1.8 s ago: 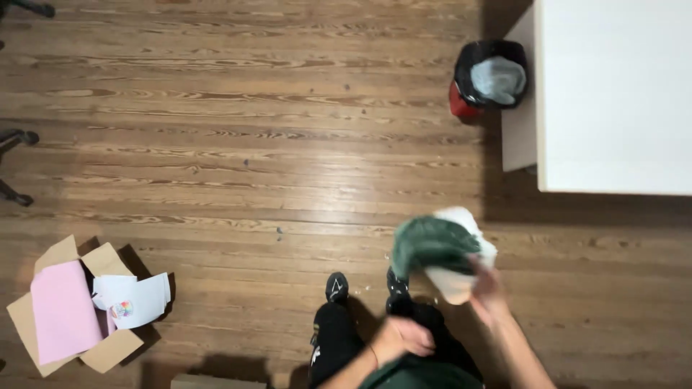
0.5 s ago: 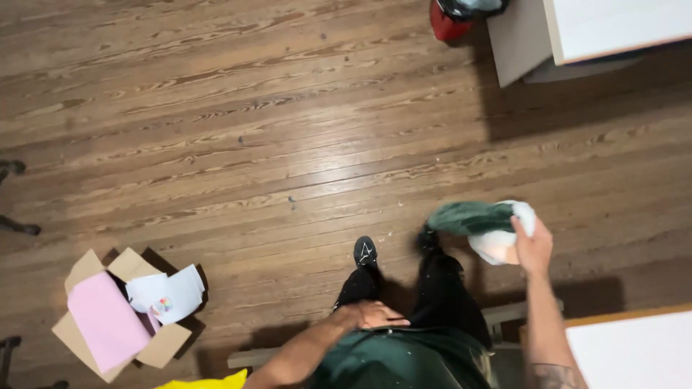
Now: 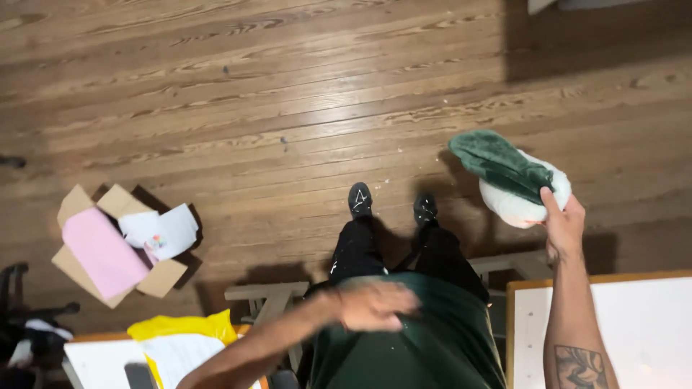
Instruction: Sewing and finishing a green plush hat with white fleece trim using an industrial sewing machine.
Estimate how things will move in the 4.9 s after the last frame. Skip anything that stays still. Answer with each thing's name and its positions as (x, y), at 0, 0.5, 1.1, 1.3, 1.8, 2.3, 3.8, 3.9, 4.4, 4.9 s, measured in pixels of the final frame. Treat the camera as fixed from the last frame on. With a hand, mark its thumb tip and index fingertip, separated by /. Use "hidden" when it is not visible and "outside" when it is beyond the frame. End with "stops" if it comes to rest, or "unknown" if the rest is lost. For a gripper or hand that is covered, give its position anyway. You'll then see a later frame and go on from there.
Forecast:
green plush hat with white fleece trim: (511, 178) (502, 190) (494, 196) (472, 189) (442, 171) (428, 141) (491, 204) (489, 211) (493, 205) (494, 201)
left hand: (390, 315)/(405, 298) (389, 285)/(390, 264) (391, 290)/(389, 277) (387, 288)/(388, 275) (400, 256)/(396, 248) (437, 268)/(451, 257) (453, 267)/(448, 244) (450, 278)/(448, 257) (445, 264)/(432, 244) (452, 266)/(457, 256)
right hand: (545, 192)/(543, 182) (535, 196)/(534, 185) (524, 203)/(521, 197) (499, 196)/(497, 190) (461, 174)/(461, 169) (442, 146)/(445, 139) (513, 200)/(517, 185) (514, 201)/(517, 187) (516, 202)/(520, 190) (519, 193)/(521, 183)

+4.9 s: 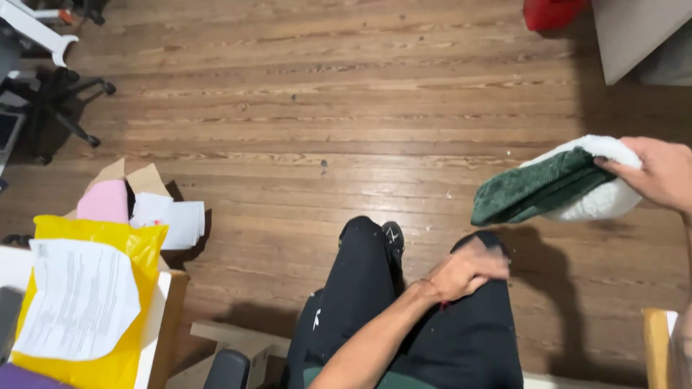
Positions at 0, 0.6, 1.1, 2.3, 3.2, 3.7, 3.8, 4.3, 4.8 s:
green plush hat with white fleece trim: (557, 182) (575, 184) (565, 183) (571, 187) (527, 159) (543, 171) (548, 165) (517, 175) (493, 175)
left hand: (483, 273)/(491, 257) (419, 188)/(409, 194) (418, 269)/(415, 232) (431, 315)/(434, 299) (469, 211)/(468, 207) (435, 194)/(427, 195) (452, 179)/(430, 185) (461, 176)/(460, 170) (486, 197)/(471, 173)
right hand: (599, 160)/(602, 152) (602, 163)/(605, 151) (598, 165)/(604, 157) (597, 170)/(601, 159) (562, 149)/(568, 138) (579, 143)/(587, 135) (584, 142)/(591, 134) (607, 148)/(606, 132) (533, 136)/(528, 126)

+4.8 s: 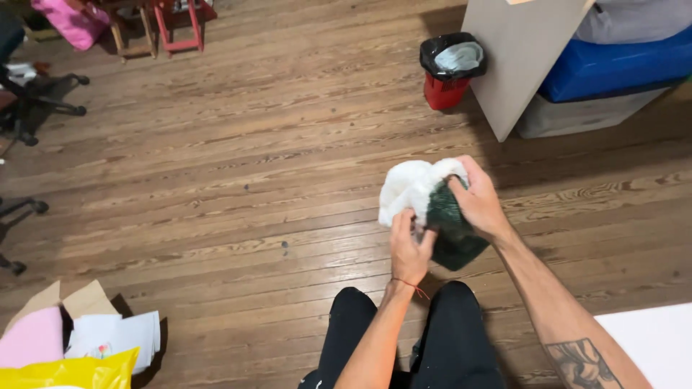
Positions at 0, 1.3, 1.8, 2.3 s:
green plush hat with white fleece trim: (432, 210) (499, 273) (525, 262) (497, 245)
left hand: (432, 230)/(416, 212) (435, 210)/(437, 207) (463, 310)/(479, 274) (406, 260)/(404, 247)

